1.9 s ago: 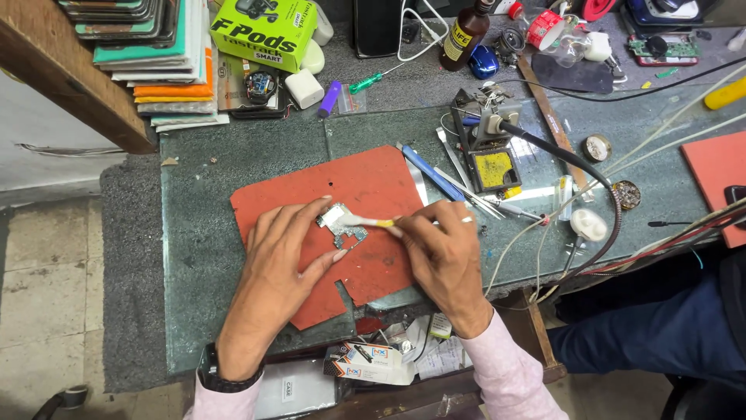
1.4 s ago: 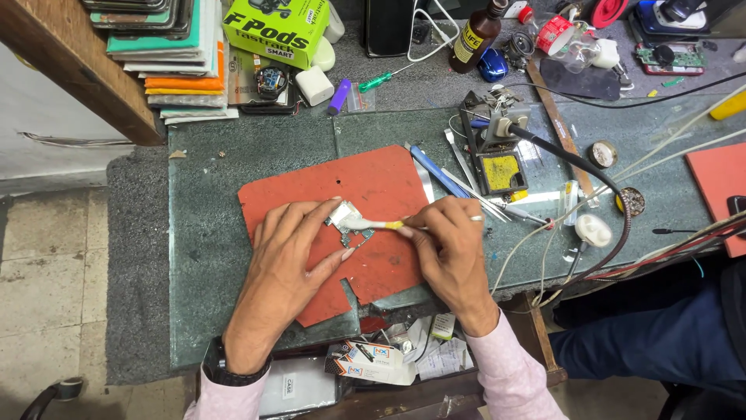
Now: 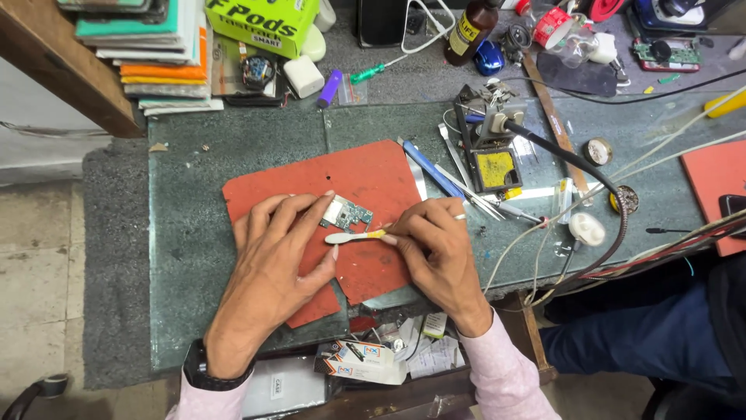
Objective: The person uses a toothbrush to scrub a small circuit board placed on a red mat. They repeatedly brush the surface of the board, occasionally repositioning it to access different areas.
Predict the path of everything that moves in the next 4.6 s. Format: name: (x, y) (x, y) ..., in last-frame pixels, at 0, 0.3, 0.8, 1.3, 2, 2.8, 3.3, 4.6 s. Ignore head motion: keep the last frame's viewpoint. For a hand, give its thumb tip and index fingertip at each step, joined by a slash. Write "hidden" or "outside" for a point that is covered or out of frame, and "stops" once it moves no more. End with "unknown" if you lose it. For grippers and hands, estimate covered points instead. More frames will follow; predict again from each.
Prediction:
white and yellow toothbrush: (382, 234) (397, 226) (400, 220) (407, 213) (403, 219) (398, 219) (391, 229) (401, 232)
left hand: (333, 254)/(329, 195) (332, 251)/(333, 206) (335, 247)/(334, 207) (335, 248)/(335, 206) (334, 246)/(332, 206) (333, 246)/(331, 205) (335, 245)/(333, 203) (333, 251)/(327, 211)
right hand: (390, 238)/(393, 233) (403, 231)/(406, 226) (410, 222)/(410, 221) (416, 220)/(416, 217) (412, 225)/(410, 222) (404, 226)/(405, 217) (395, 234)/(403, 230) (408, 235)/(414, 233)

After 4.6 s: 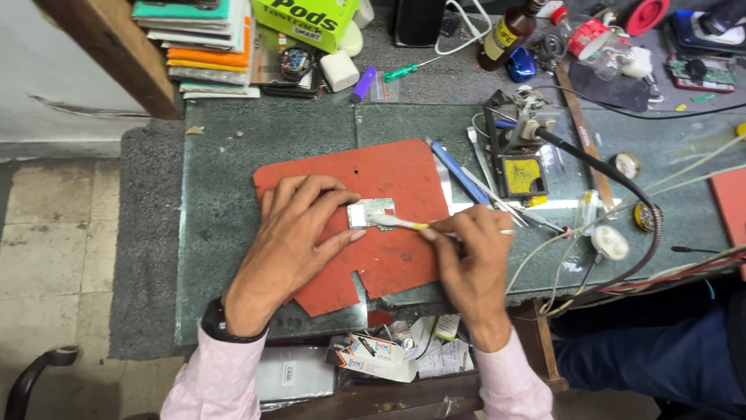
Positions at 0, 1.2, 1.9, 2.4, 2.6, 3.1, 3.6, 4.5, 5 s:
white and yellow toothbrush: (425, 226) (419, 228) (411, 221) (413, 218) (413, 214) (416, 212) (428, 204) (428, 205) (433, 201)
right hand: (432, 230)/(439, 229) (426, 228)/(434, 225) (411, 225)/(418, 220) (413, 220)/(421, 215) (415, 217)/(422, 216) (424, 219)/(430, 214) (433, 210)/(441, 207) (432, 212)/(440, 207) (439, 208)/(443, 201)

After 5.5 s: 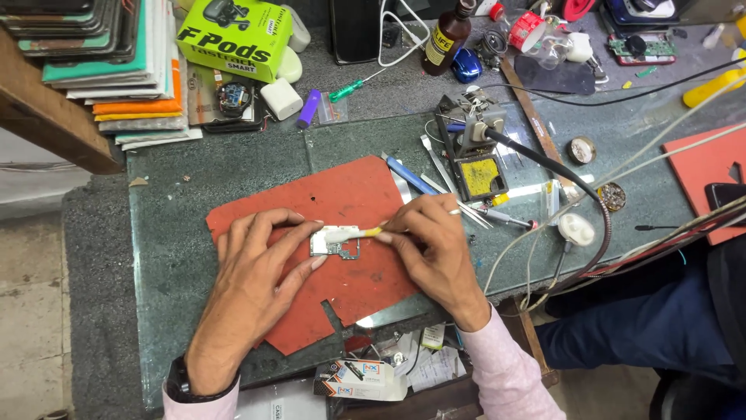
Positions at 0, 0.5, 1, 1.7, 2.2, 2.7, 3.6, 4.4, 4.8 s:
right hand: (383, 236)/(389, 231) (375, 250)/(388, 243) (380, 230)/(389, 224) (373, 246)/(384, 241) (378, 242)/(384, 241) (379, 246)/(382, 243) (389, 229)/(392, 230) (382, 237)/(385, 237) (385, 235)/(391, 234)

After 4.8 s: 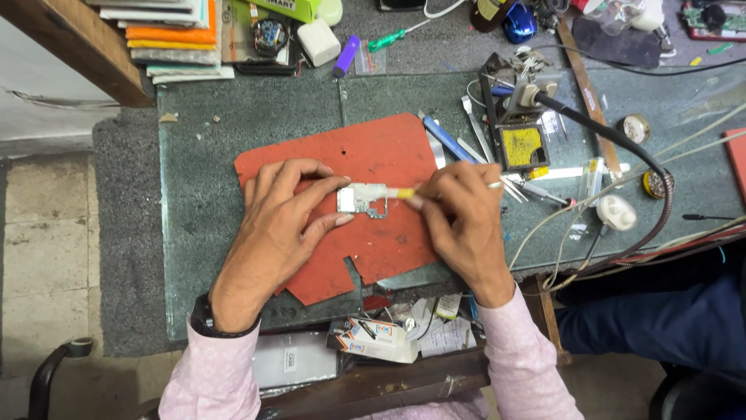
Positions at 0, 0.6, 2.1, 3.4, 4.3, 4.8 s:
white and yellow toothbrush: (411, 192) (416, 184) (404, 201) (419, 207) (415, 195) (406, 188)

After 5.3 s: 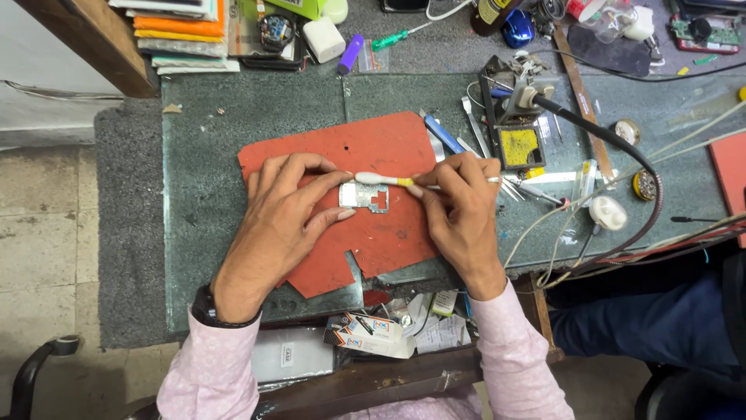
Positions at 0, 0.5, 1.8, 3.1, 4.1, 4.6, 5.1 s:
white and yellow toothbrush: (410, 182) (414, 183) (414, 195) (400, 190) (410, 193) stops
left hand: (349, 221)/(348, 179) (349, 219)/(350, 177) (340, 208)/(352, 170) (359, 233)/(352, 177) stops
right hand: (420, 187)/(421, 185) (421, 187)/(423, 187) (416, 199)/(422, 190) (412, 192)/(413, 180) stops

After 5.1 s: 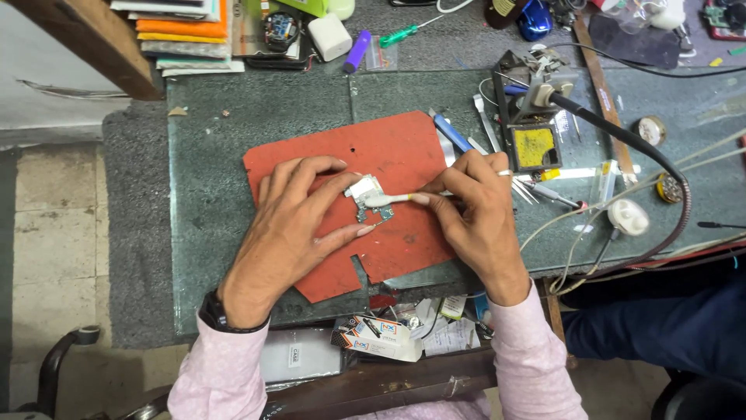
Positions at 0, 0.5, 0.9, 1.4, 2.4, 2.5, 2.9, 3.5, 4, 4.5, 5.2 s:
white and yellow toothbrush: (417, 196) (418, 198) (406, 193) (409, 189) (413, 188) (405, 197) (411, 190) (397, 201) (399, 200) (408, 192) (420, 191)

